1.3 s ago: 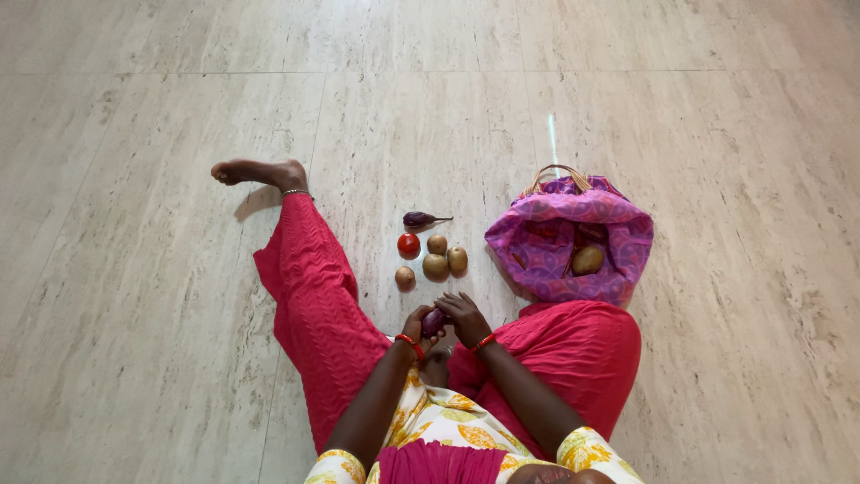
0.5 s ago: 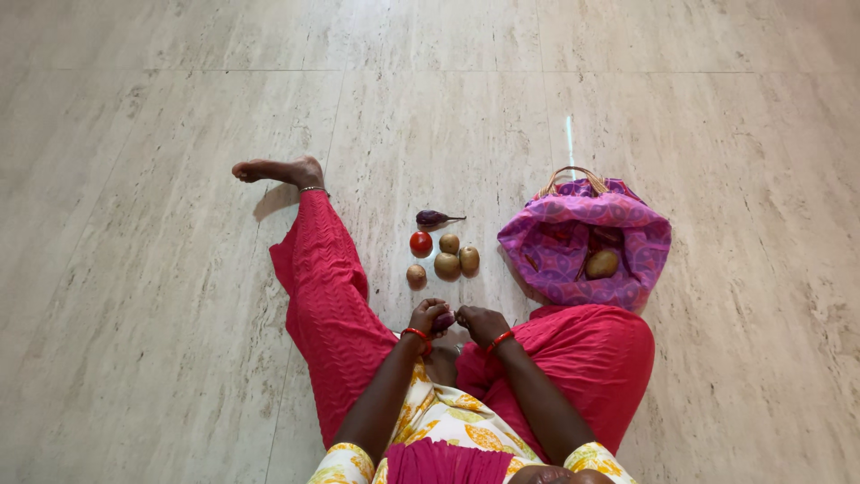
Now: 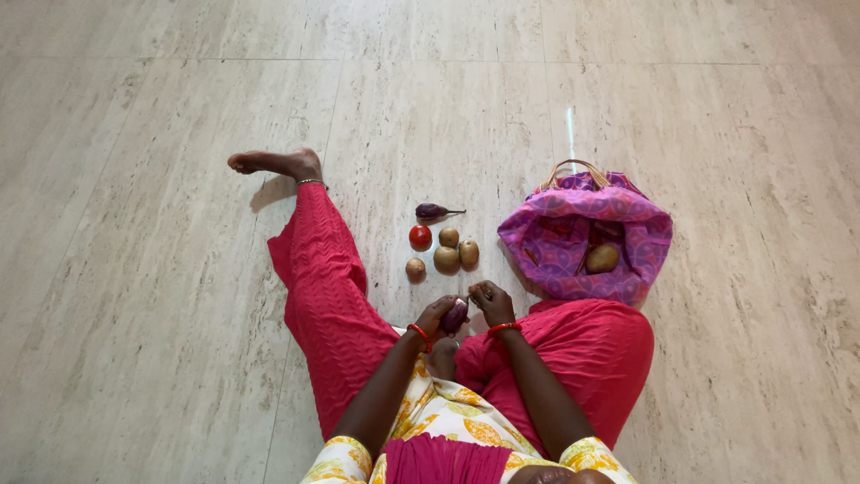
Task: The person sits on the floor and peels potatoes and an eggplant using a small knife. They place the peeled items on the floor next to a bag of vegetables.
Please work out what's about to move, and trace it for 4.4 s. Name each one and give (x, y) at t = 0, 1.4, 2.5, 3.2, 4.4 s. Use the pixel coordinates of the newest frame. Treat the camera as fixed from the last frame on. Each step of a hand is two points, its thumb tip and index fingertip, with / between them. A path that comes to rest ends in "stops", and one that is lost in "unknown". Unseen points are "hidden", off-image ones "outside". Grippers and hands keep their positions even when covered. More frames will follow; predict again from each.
small purple eggplant: (454, 315) (424, 296) (462, 313) (437, 296) (463, 304)
left hand: (451, 296)/(463, 297) (414, 283)/(428, 279) (459, 300)/(464, 294) (432, 281)/(430, 281) (453, 296)/(439, 281)
right hand: (471, 285)/(471, 289) (447, 314)/(427, 303) (477, 286)/(477, 280) (457, 311)/(446, 289) (448, 314)/(453, 288)

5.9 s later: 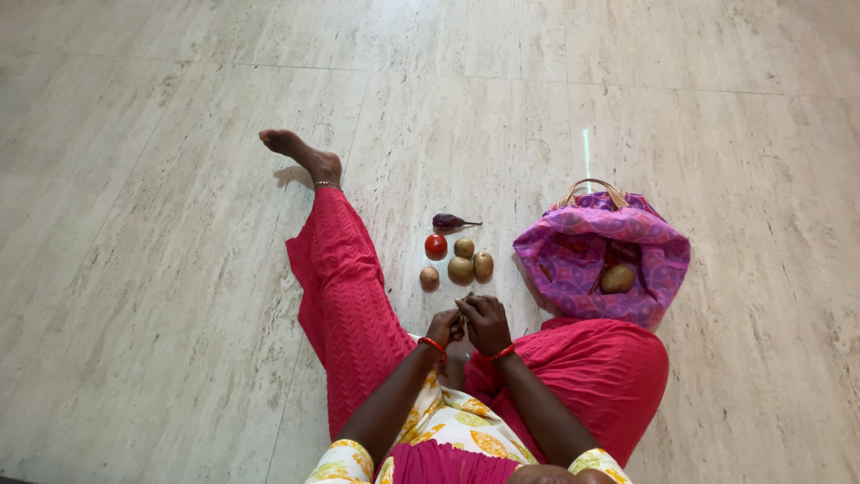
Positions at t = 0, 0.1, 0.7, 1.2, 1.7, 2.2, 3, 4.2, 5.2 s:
small purple eggplant: (472, 311) (470, 308) (469, 317) (477, 309) (487, 316) (484, 312) (467, 298) (463, 312) (516, 258)
left hand: (461, 303)/(465, 316) (460, 303)/(464, 314) (466, 307)/(465, 322) (456, 303)/(457, 316) (479, 330)/(490, 338) (477, 322)/(490, 330) (466, 313)/(467, 315) (471, 313)/(467, 304) (532, 263)/(525, 247)
right hand: (469, 317)/(458, 300) (468, 319)/(457, 299) (467, 324)/(463, 306) (481, 300)/(472, 296) (498, 287)/(485, 293) (492, 291)/(489, 284) (460, 316)/(453, 307) (473, 304)/(466, 293) (530, 285)/(536, 259)

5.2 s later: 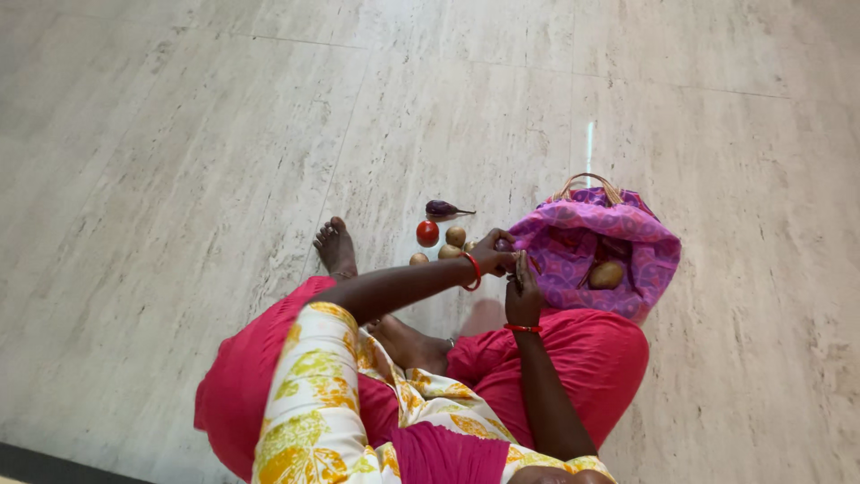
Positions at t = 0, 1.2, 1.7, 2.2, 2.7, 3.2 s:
small purple eggplant: (504, 249) (496, 299) (466, 278) (455, 290) (435, 289) (441, 297)
left hand: (519, 256)/(514, 238) (508, 304)/(506, 291) (472, 254)/(472, 245) (451, 268)/(470, 263) (445, 277)/(436, 268) (441, 307)/(455, 288)
right hand: (515, 277)/(523, 251) (535, 287)/(536, 266) (481, 268)/(476, 242) (475, 276)/(469, 254) (463, 287)/(452, 272) (473, 303)/(465, 302)

